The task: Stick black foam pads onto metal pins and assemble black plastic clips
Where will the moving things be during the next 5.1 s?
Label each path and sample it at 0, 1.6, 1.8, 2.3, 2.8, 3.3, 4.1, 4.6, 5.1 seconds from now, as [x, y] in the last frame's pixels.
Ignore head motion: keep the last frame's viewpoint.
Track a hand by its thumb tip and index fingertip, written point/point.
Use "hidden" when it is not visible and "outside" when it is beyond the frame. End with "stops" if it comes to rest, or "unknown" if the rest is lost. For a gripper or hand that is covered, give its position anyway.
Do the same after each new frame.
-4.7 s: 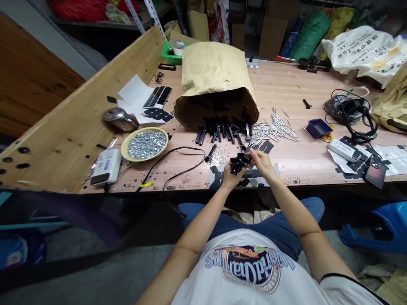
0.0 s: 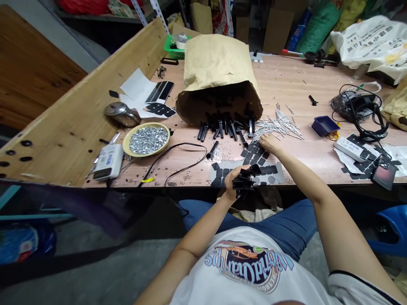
bunch of black plastic clips: [245, 177] [244, 176] [248, 176] [253, 176] [255, 175] [251, 173] [253, 173] [251, 176] [239, 167]
thin metal pin: hidden [260, 138] [263, 136] [254, 181] [252, 181] hidden hidden hidden hidden
left hand: [247, 175]/[246, 168] [248, 174]/[244, 167] [250, 175]/[248, 168] [250, 176]/[255, 168] [251, 176]/[256, 169] [249, 176]/[251, 168] [250, 176]/[252, 168] [250, 176]/[251, 168] [244, 169]/[240, 162]
right hand: [255, 133]/[261, 143] [257, 137]/[258, 143] [265, 144]/[262, 139] [257, 191]/[251, 194] [256, 188]/[251, 191] [252, 184]/[247, 180] [256, 186]/[249, 187] [260, 171]/[252, 163] [257, 140]/[255, 145]

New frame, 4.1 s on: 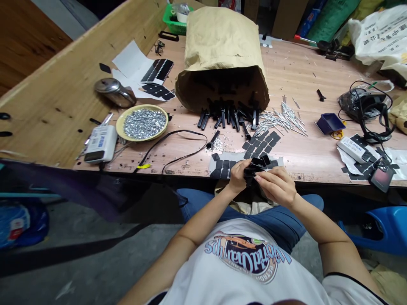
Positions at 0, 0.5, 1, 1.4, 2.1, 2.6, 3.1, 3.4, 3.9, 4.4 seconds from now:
bunch of black plastic clips: [256, 168] [253, 170] [241, 160] [244, 158] [246, 162] [251, 147] [276, 138] hidden hidden hidden
black plastic clip with pin: hidden hidden hidden hidden hidden hidden [288, 150] [286, 152] [273, 153] [253, 165]
thin metal pin: hidden hidden [256, 131] [255, 173] [246, 175] hidden hidden hidden hidden hidden
left hand: [252, 171]/[254, 163] [252, 170]/[253, 162] [246, 163]/[242, 156] [246, 162]/[243, 154] [250, 166]/[247, 159] [264, 156]/[259, 151] [286, 134]/[280, 131] [244, 133]/[245, 131] [236, 143]/[236, 144] [248, 159]/[240, 151]
right hand: [260, 182]/[252, 182] [263, 166]/[256, 157] [260, 134]/[257, 138] [267, 178]/[266, 174] [248, 184]/[240, 183] [274, 152]/[275, 137] [293, 143]/[290, 141] [290, 157]/[281, 153] [273, 157]/[264, 152] [251, 168]/[247, 163]

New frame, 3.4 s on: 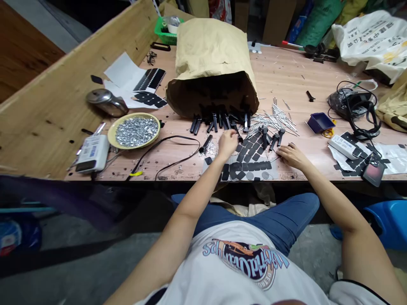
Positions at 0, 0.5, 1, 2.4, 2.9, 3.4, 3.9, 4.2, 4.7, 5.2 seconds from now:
black plastic clip with pin: [280, 152] [266, 153] [246, 166] [274, 165] [254, 172] [245, 177] hidden hidden hidden hidden
black plastic clip with pin: [273, 141] [273, 141] [273, 141] [273, 141] [273, 141] [273, 141] [273, 137] [260, 147] [238, 153] [239, 155]
left hand: [236, 135]/[238, 133] [229, 145]/[229, 146] [240, 160]/[233, 153] [234, 156]/[232, 153] [231, 155]/[230, 154] [230, 157]/[230, 156] [220, 142]/[222, 141] [220, 142]/[224, 142] [233, 146]/[229, 146] [233, 145]/[229, 149]
right hand: [283, 156]/[275, 153] [266, 157]/[258, 152] [244, 169]/[240, 165] [263, 173]/[258, 171] [258, 173]/[253, 170] [250, 179]/[244, 174] [271, 147]/[267, 152] [260, 149]/[252, 146] [239, 154]/[235, 152] [240, 156]/[237, 155]

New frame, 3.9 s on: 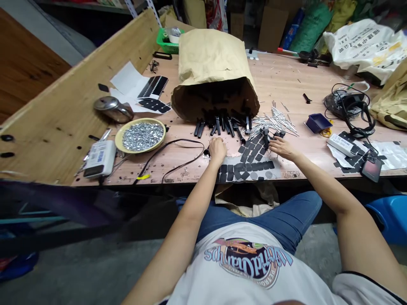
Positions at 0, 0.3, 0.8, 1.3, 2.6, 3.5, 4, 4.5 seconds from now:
black plastic clip with pin: [274, 138] [262, 148] [242, 154] [243, 156] [247, 163] [251, 168] [250, 165] [249, 166]
left hand: [222, 145]/[224, 143] [223, 145]/[226, 144] [235, 148]/[232, 148] [236, 147]/[232, 151] [244, 156]/[237, 149] [248, 161]/[241, 147] [243, 158]/[237, 145] [242, 158]/[235, 148]
right hand: [271, 148]/[268, 153] [262, 150]/[254, 147] [241, 156]/[238, 154] [243, 157]/[240, 157] [244, 164]/[245, 167] [251, 169]/[249, 172] stops

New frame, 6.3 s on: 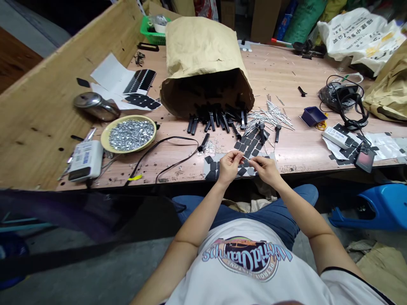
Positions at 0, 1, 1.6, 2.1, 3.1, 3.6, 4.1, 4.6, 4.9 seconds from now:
black plastic clip with pin: [249, 160] [247, 161] [248, 162] [275, 158] [252, 172] [247, 168] hidden hidden hidden
black plastic clip with pin: [277, 133] [277, 133] [277, 133] [277, 133] [277, 133] [277, 133] [278, 132] [268, 145] [244, 156]
left hand: [244, 152]/[242, 155] [240, 152]/[239, 156] [241, 156]/[241, 158] [234, 151]/[237, 151] [230, 151]/[234, 155] [248, 165]/[245, 168] [245, 173]/[244, 172] [223, 143]/[221, 145] [233, 147]/[227, 146]
right hand: [248, 160]/[247, 167] [246, 161]/[248, 167] [247, 164]/[247, 168] [267, 166]/[264, 168] [251, 171]/[251, 175] [247, 168]/[246, 175] [279, 144]/[271, 146] [268, 148]/[261, 146] [244, 158]/[239, 155]

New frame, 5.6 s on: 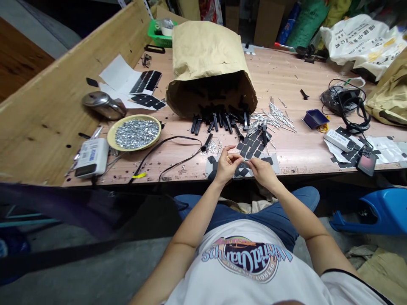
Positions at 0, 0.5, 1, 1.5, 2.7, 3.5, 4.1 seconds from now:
black plastic clip with pin: [247, 161] [249, 164] [265, 165] [251, 175] hidden hidden hidden
black plastic clip with pin: [265, 135] [265, 135] [265, 135] [265, 135] [264, 134] [246, 155] [247, 159]
left hand: [244, 158]/[235, 147] [246, 161]/[239, 149] [248, 163]/[242, 152] [238, 156]/[233, 148] [217, 145]/[218, 143] [236, 147]/[229, 144] [240, 152]/[230, 146]
right hand: [246, 163]/[246, 167] [245, 163]/[247, 172] [264, 170]/[259, 165] [260, 172]/[254, 167] [265, 148]/[263, 152] [242, 155]/[240, 155] [245, 159]/[245, 164]

